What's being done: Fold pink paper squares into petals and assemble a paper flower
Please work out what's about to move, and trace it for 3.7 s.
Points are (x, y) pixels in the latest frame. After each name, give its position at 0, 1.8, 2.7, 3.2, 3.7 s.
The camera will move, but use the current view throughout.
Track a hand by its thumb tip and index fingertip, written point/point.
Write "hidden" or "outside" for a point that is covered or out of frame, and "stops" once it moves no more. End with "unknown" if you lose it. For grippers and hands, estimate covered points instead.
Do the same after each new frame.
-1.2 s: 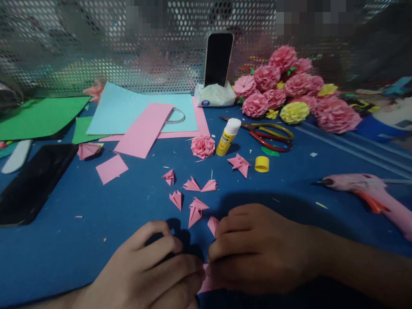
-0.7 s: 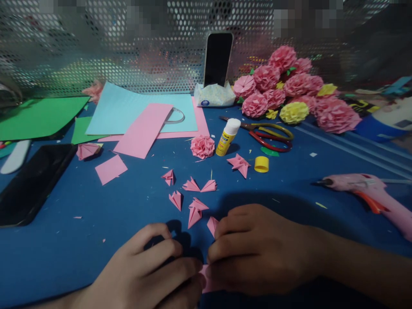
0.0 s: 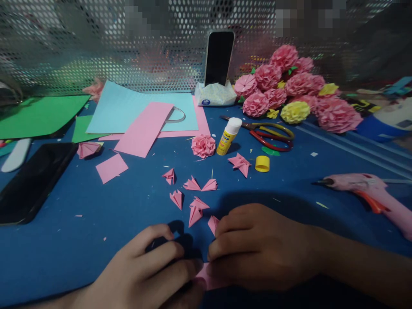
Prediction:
pink paper square: (209, 276) (211, 277) (210, 273) (206, 264) (200, 260)
left hand: (204, 274)/(206, 283) outside/(198, 281) (212, 282)/(195, 266) (204, 265)/(192, 261) (199, 252)/(195, 253)
right hand: (223, 279)/(215, 275) (239, 289)/(240, 286) (207, 282)/(221, 262) (219, 256)/(230, 264) (217, 259)/(212, 254)

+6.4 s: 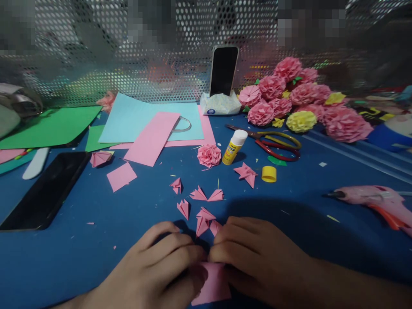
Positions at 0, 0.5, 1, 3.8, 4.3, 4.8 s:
pink paper square: (212, 283) (205, 288) (209, 293) (205, 286) (212, 289) (210, 292)
right hand: (217, 265)/(213, 264) (218, 290)/(214, 292) (217, 292)/(215, 285) (228, 292)/(212, 287) (227, 294)/(230, 280) (225, 286)/(226, 275)

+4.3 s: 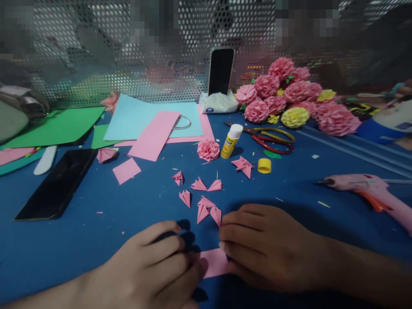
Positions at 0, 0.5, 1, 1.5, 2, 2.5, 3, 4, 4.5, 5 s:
pink paper square: (214, 263) (212, 265) (212, 267) (206, 274) (212, 294) (211, 279) stops
left hand: (204, 302)/(207, 268) (217, 275)/(210, 259) (197, 256)/(204, 257) (197, 261)/(199, 264) (205, 277)/(222, 278) (208, 267)/(216, 255) (203, 265)/(204, 267) (193, 285)/(206, 288) (193, 288)/(208, 284) (192, 293)/(207, 287)
right hand: (227, 265)/(230, 257) (224, 258)/(226, 253) (226, 252)/(218, 257) (225, 279)/(217, 273) (221, 301)/(209, 265) (217, 270)/(223, 262) (223, 258)/(221, 266) (226, 275)/(232, 279) (225, 275)/(233, 279) (228, 270)/(212, 271)

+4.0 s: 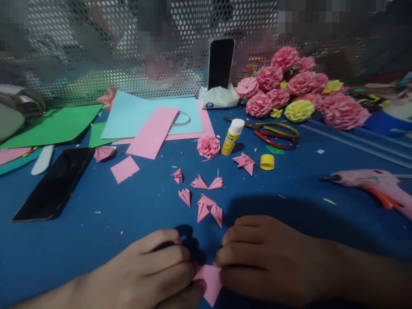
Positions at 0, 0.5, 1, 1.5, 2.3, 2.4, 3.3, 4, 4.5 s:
pink paper square: (210, 282) (210, 282) (210, 283) (210, 283) (210, 284) (209, 286) (207, 285) (208, 283) (206, 274)
left hand: (193, 288)/(207, 289) (193, 291)/(209, 285) (192, 296)/(208, 289) (191, 292)/(207, 284) (192, 299)/(202, 289) (194, 293)/(200, 289) (198, 283)/(184, 296) (179, 277)/(166, 293) (188, 298)/(207, 291)
right hand: (228, 277)/(234, 280) (227, 277)/(234, 279) (229, 271)/(213, 272) (224, 268)/(213, 268) (219, 285)/(214, 271) (218, 294)/(212, 273) (213, 304)/(221, 286) (215, 298)/(227, 271) (215, 260)/(226, 265)

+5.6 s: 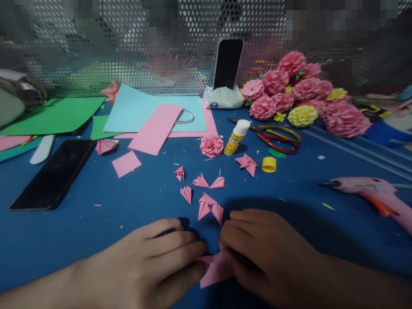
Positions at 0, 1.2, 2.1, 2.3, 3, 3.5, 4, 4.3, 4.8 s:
pink paper square: (216, 268) (211, 253) (212, 254) (214, 254) (217, 258) (220, 259) stops
left hand: (197, 274)/(209, 269) (187, 254)/(207, 251) (182, 256)/(204, 245) (187, 254)/(205, 247) (189, 277)/(207, 270) (187, 284)/(209, 272) stops
right hand: (228, 250)/(232, 261) (218, 239)/(216, 246) (226, 242)/(227, 252) (223, 240)/(221, 245) (226, 233)/(224, 243) (227, 250)/(221, 252) (231, 251)/(224, 253) stops

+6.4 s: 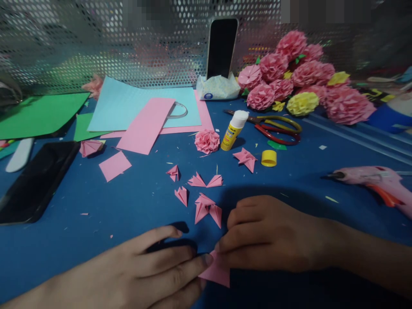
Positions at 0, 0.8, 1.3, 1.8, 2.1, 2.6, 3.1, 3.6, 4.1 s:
pink paper square: (218, 270) (219, 272) (218, 271) (218, 270) (217, 270) (217, 267) (218, 270) (217, 267) (218, 252)
left hand: (182, 299)/(204, 286) (179, 303)/(207, 286) (172, 302)/(197, 284) (163, 301)/(192, 284) (161, 302)/(188, 288) outside/(187, 301) outside/(206, 304) (186, 290)/(212, 273) (180, 275)/(208, 261)
right hand: (230, 259)/(222, 260) (226, 254)/(223, 253) (226, 256)/(221, 253) (224, 256)/(222, 253) (224, 255)/(223, 252) (246, 270)/(242, 273) (240, 240)/(238, 247) (227, 259)/(227, 253) (228, 243)/(237, 249)

